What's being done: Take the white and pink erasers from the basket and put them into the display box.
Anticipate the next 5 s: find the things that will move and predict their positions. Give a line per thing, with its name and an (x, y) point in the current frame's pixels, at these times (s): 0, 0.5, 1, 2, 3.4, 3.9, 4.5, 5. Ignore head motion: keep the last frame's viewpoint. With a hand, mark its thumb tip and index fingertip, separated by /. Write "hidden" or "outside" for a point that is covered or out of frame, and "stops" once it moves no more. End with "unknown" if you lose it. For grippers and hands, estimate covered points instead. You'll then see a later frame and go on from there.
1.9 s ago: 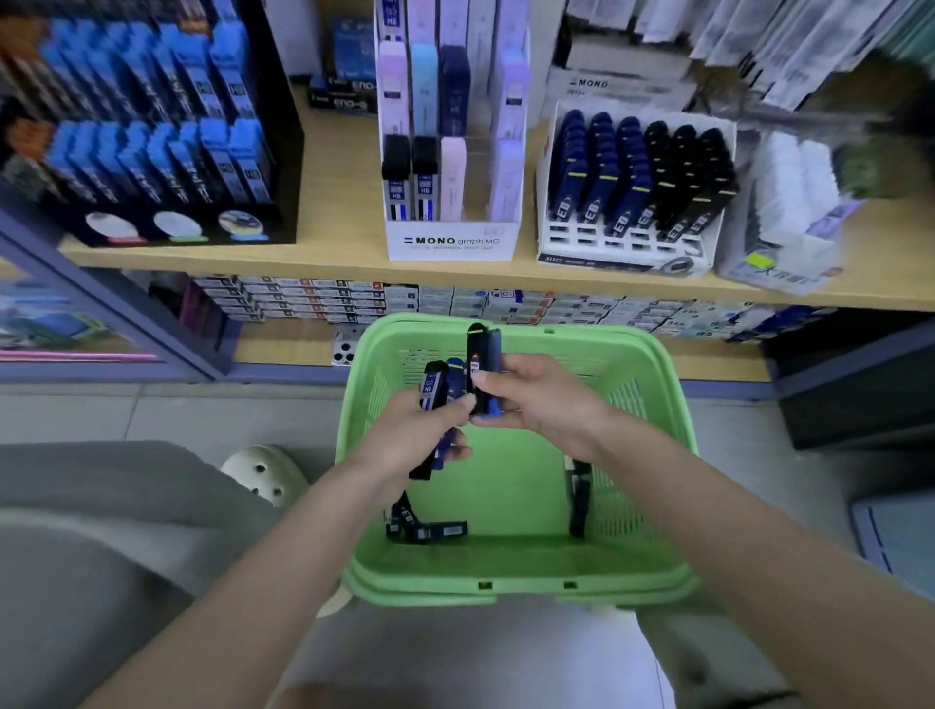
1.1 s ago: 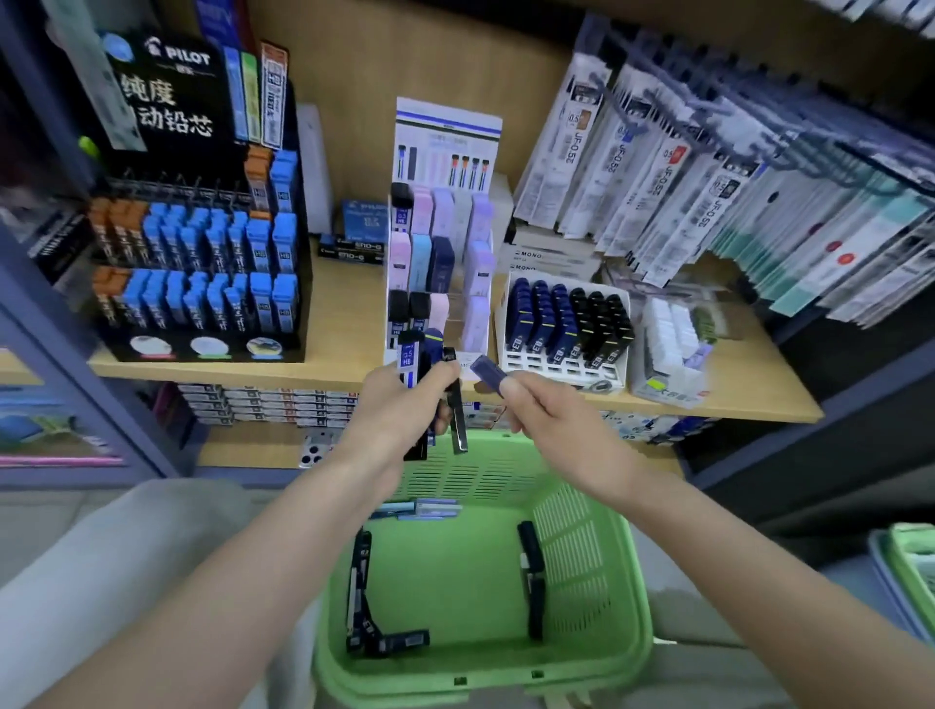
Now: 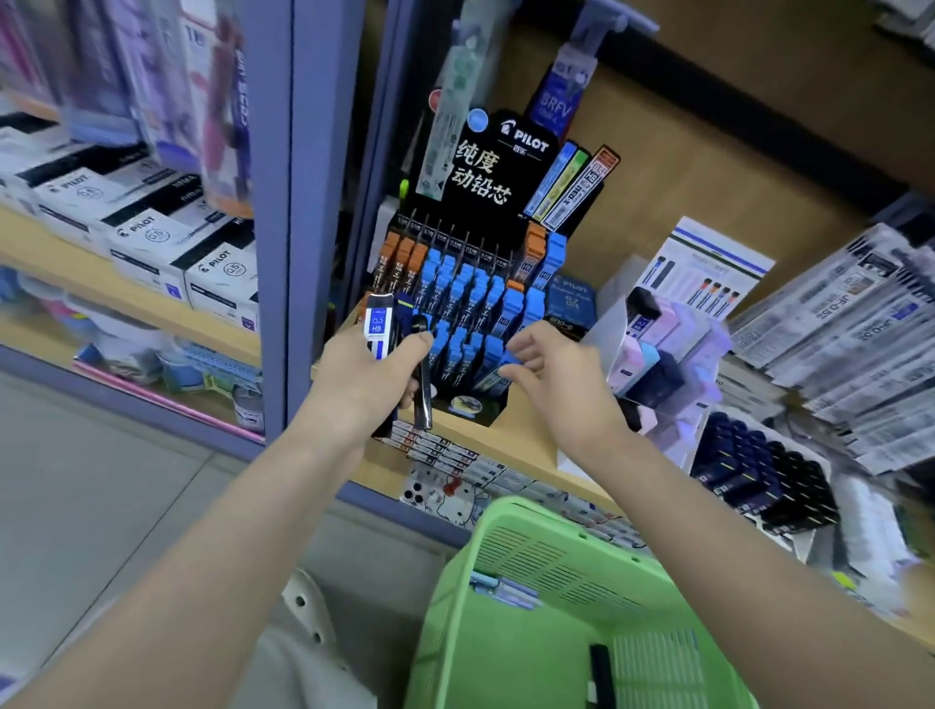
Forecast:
black lead case: (422, 392) (433, 387) (478, 389) (810, 550) (790, 512) (794, 515) hidden hidden
dark blue lead case: (405, 322) (411, 316) (458, 327) (777, 456) (782, 481) (785, 480) (808, 509) (786, 499)
striped MONO lead case with black cap: (378, 330) (386, 330) (424, 338) (707, 442) (736, 469) (736, 469) (754, 492) (728, 464)
left hand: (422, 329)/(417, 345) (431, 327)/(426, 346) (466, 340)/(483, 362) (765, 468)/(758, 479) (778, 491)/(765, 500) (779, 488)/(764, 503) (797, 524)/(783, 533) (766, 484)/(754, 495)
right hand: (505, 362)/(506, 347) (497, 355)/(494, 348) (475, 405)/(466, 399) (764, 537)/(774, 520) (783, 505)/(769, 489) (794, 500)/(791, 492) (788, 497)/(798, 495) (790, 492)/(792, 482)

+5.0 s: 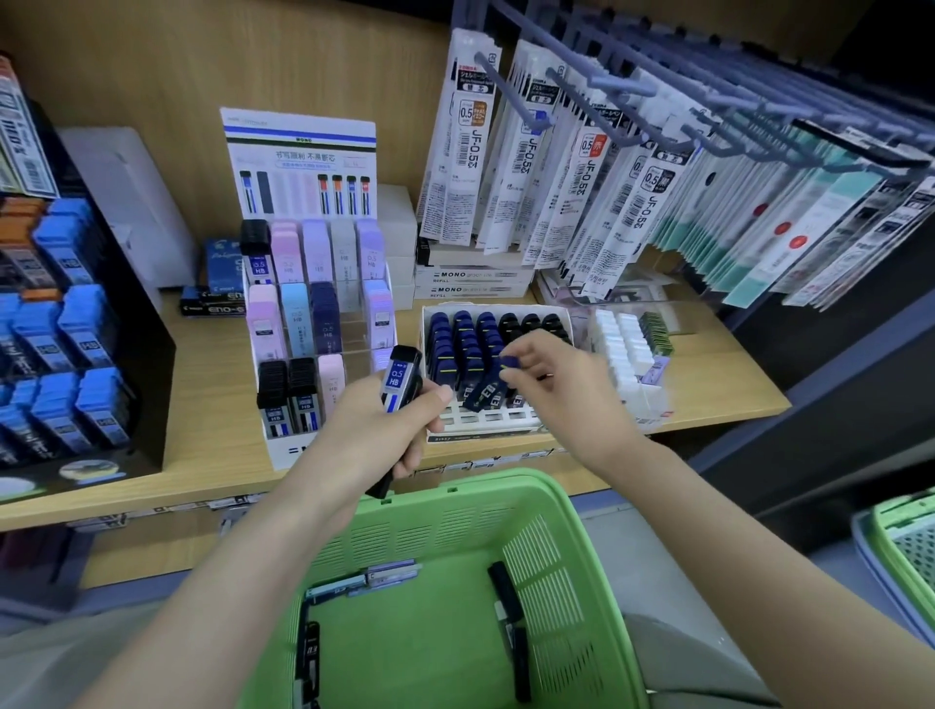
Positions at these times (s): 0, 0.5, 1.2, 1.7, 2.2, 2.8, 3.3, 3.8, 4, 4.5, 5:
dark blue lead case: (489, 383) (472, 386) (466, 382) (500, 380) stops
dark blue lead case: hidden hidden (403, 400) (413, 406) (449, 407) (459, 410) (451, 386) (443, 386) (444, 385) hidden hidden
black lead case: hidden hidden hidden hidden hidden hidden hidden (359, 457) (354, 454) (373, 389) (419, 387)
striped MONO lead case with black cap: (399, 384) (392, 375) (378, 377) (376, 376) (379, 388) (391, 384) (360, 373) (354, 370) (343, 369) (331, 359) (344, 358)
left hand: (444, 385)/(442, 401) (438, 375)/(435, 391) (422, 371)/(428, 370) (421, 365)/(432, 357) (431, 380)/(427, 396) (438, 387)/(439, 380) (384, 376)/(379, 385) (382, 367)/(377, 379) (375, 367)/(380, 373) (365, 341)/(385, 337) (369, 346)/(392, 355)
right hand: (503, 369)/(500, 359) (486, 369)/(475, 360) (469, 353)/(460, 360) (408, 421)/(411, 421) (455, 423)/(457, 419) (451, 379)/(459, 362) (457, 381)/(463, 373) (447, 367)/(439, 360) (445, 367)/(437, 358) (377, 393)/(386, 359) (418, 396)/(419, 401)

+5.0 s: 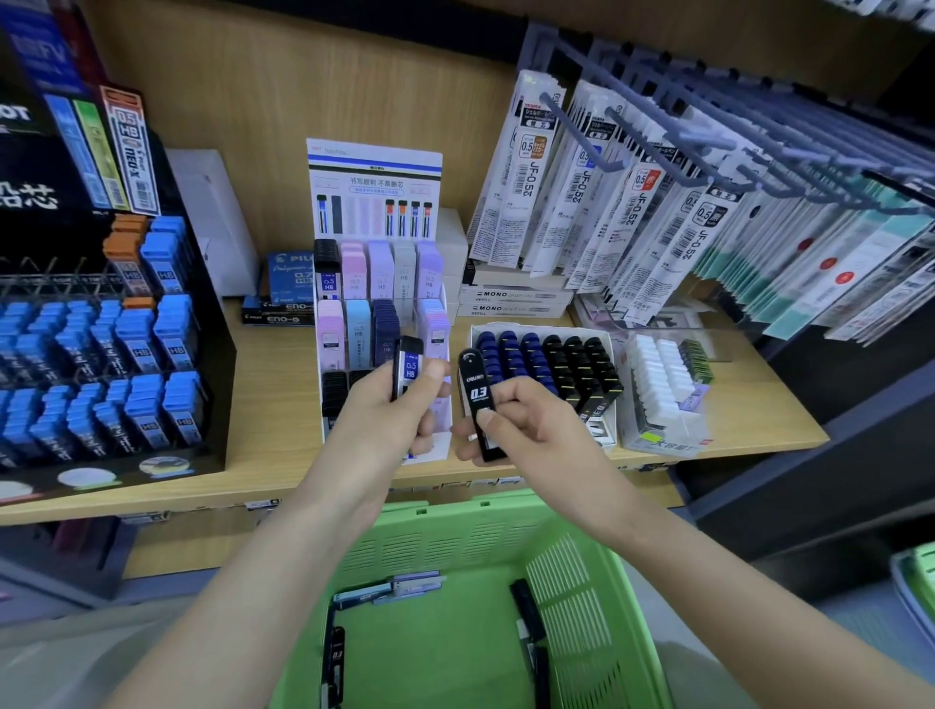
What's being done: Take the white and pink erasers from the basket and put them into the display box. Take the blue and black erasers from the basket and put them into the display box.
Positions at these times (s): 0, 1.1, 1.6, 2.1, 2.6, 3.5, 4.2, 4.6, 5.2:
black lead case: (481, 405) (605, 402) stops
striped MONO lead case with black cap: (408, 373) (488, 409) (480, 407) (480, 406) (480, 407) (538, 449) (454, 448) (380, 417) (361, 413)
left hand: (433, 363)/(452, 372) (521, 405)/(533, 408) (507, 405)/(522, 407) (508, 407)/(522, 409) (507, 410)/(522, 411) (546, 451)/(545, 450) (397, 455)/(401, 447) (334, 426)/(348, 394) (328, 421)/(338, 404)
right hand: (475, 412)/(478, 418) (639, 382)/(634, 370) (633, 388)/(625, 385) (631, 387)/(619, 379) (622, 393)/(617, 379) (539, 432)/(538, 427) (489, 435)/(489, 427) (400, 398)/(390, 393) (373, 388)/(370, 383)

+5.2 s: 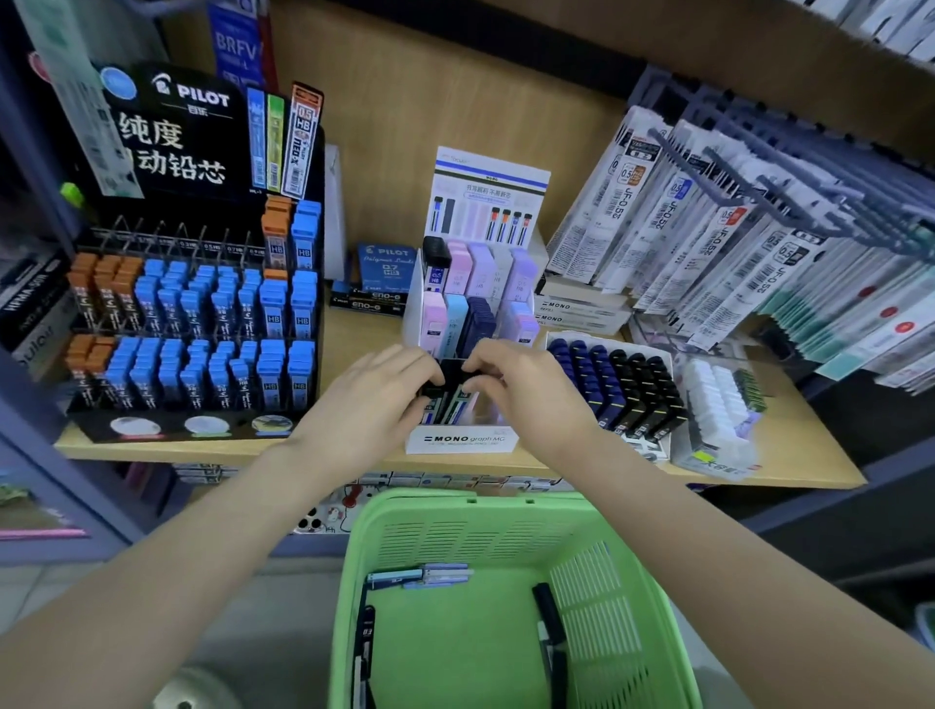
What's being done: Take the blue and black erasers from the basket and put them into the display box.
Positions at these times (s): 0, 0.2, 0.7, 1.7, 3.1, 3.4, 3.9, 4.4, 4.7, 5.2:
white lead case: hidden hidden hidden hidden (492, 582) (581, 518) (600, 577) (608, 389) (554, 277) (504, 275)
flat navy MONO lead case: hidden hidden hidden hidden hidden (477, 541) (508, 487) (475, 402) (447, 350) (434, 317)
black lead case: hidden hidden hidden hidden (459, 523) (467, 517) (487, 489) (464, 405) (436, 353) (423, 319)
black lead case: hidden hidden hidden hidden (445, 545) (454, 536) (475, 496) (452, 410) (427, 356) (413, 325)
left hand: (424, 401)/(435, 387) (422, 402)/(433, 386) (373, 522)/(382, 497) (359, 567)/(357, 520) (482, 546)/(492, 560) (492, 557)/(496, 591) (531, 508)/(528, 521) (496, 413)/(494, 446) (471, 358)/(460, 386) (449, 323)/(448, 345)
right hand: (469, 376)/(465, 371) (460, 387)/(453, 381) (456, 523)/(447, 516) (350, 675)/(344, 696) (457, 516)/(421, 546) (553, 488)/(528, 515) (556, 562)/(564, 528) (635, 386)/(633, 378) (573, 265)/(578, 251) (519, 248)/(508, 236)

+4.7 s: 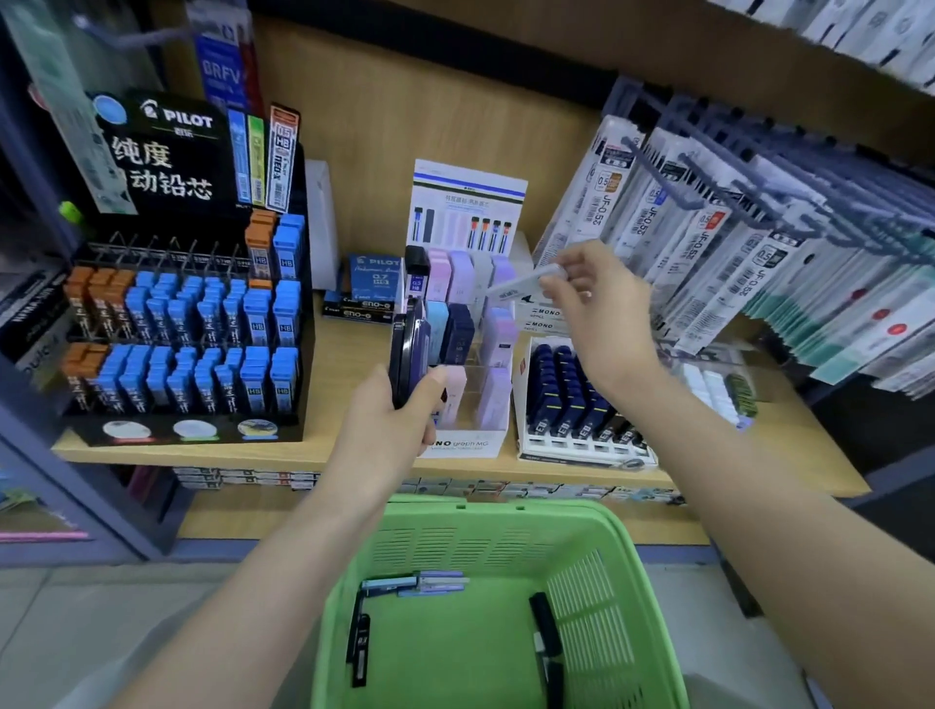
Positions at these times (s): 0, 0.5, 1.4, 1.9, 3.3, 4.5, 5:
white lead case: (526, 284) (485, 283) stops
flat navy MONO lead case: (418, 355) (408, 325) (434, 347) (479, 363) (472, 397) hidden (472, 393)
black lead case: (406, 358) (396, 326) (422, 313) (413, 327) (393, 318) (532, 383) (669, 421)
black lead case: (397, 361) (387, 331) (411, 320) (404, 331) (385, 324) (478, 366) (533, 381)
left hand: (441, 363)/(431, 390) (421, 329)/(421, 350) (425, 322)/(451, 342) (427, 329)/(445, 351) (400, 321)/(422, 338) (489, 378)/(503, 387) (538, 384)/(531, 413)
right hand: (546, 272)/(551, 258) (499, 256)/(488, 245) (447, 309)/(440, 297) (503, 343)/(502, 322) (473, 382)/(470, 369) (547, 378)/(549, 353) (683, 409)/(679, 398)

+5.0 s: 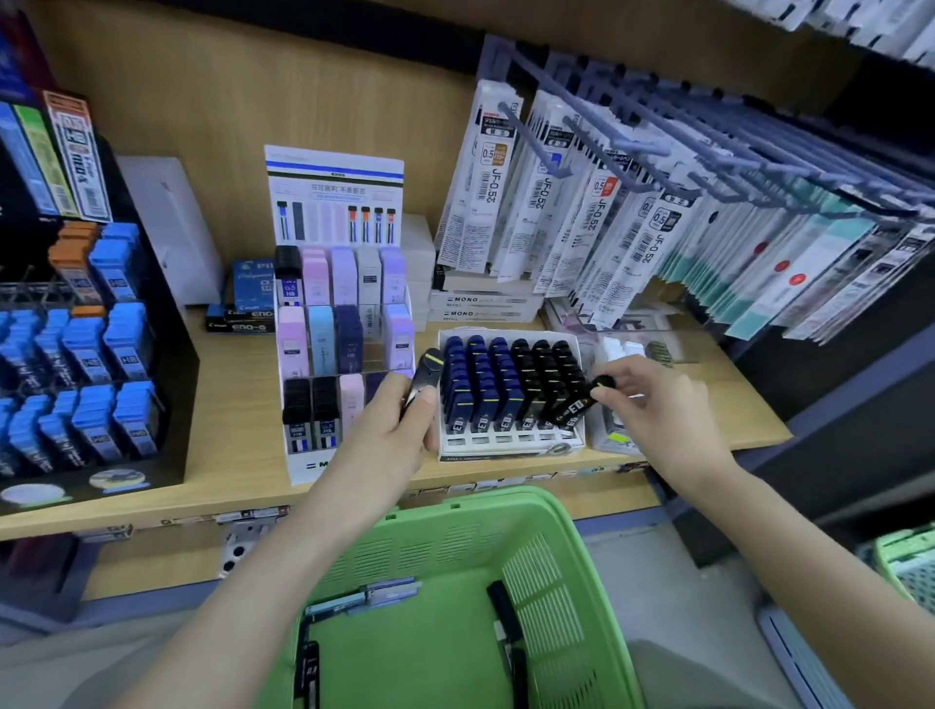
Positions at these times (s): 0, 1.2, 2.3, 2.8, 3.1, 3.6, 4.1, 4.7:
black lead case: (581, 402) (557, 414) hidden hidden hidden hidden (554, 413) hidden
black lead case: (424, 383) (478, 424) (584, 416) (575, 416) (566, 415) (572, 415) (578, 413) hidden
left hand: (429, 386)/(425, 418) (492, 426)/(494, 442) (563, 428)/(571, 399) (554, 415)/(565, 398) (553, 410)/(565, 395) (538, 418)/(551, 402) (349, 572)/(350, 557) (274, 593)/(270, 536)
right hand: (595, 388)/(590, 377) (569, 411)/(558, 402) (608, 405)/(601, 397) (604, 401)/(592, 398) (589, 404)/(578, 392) (607, 419)/(599, 405) (472, 603)/(458, 577) (306, 662)/(307, 673)

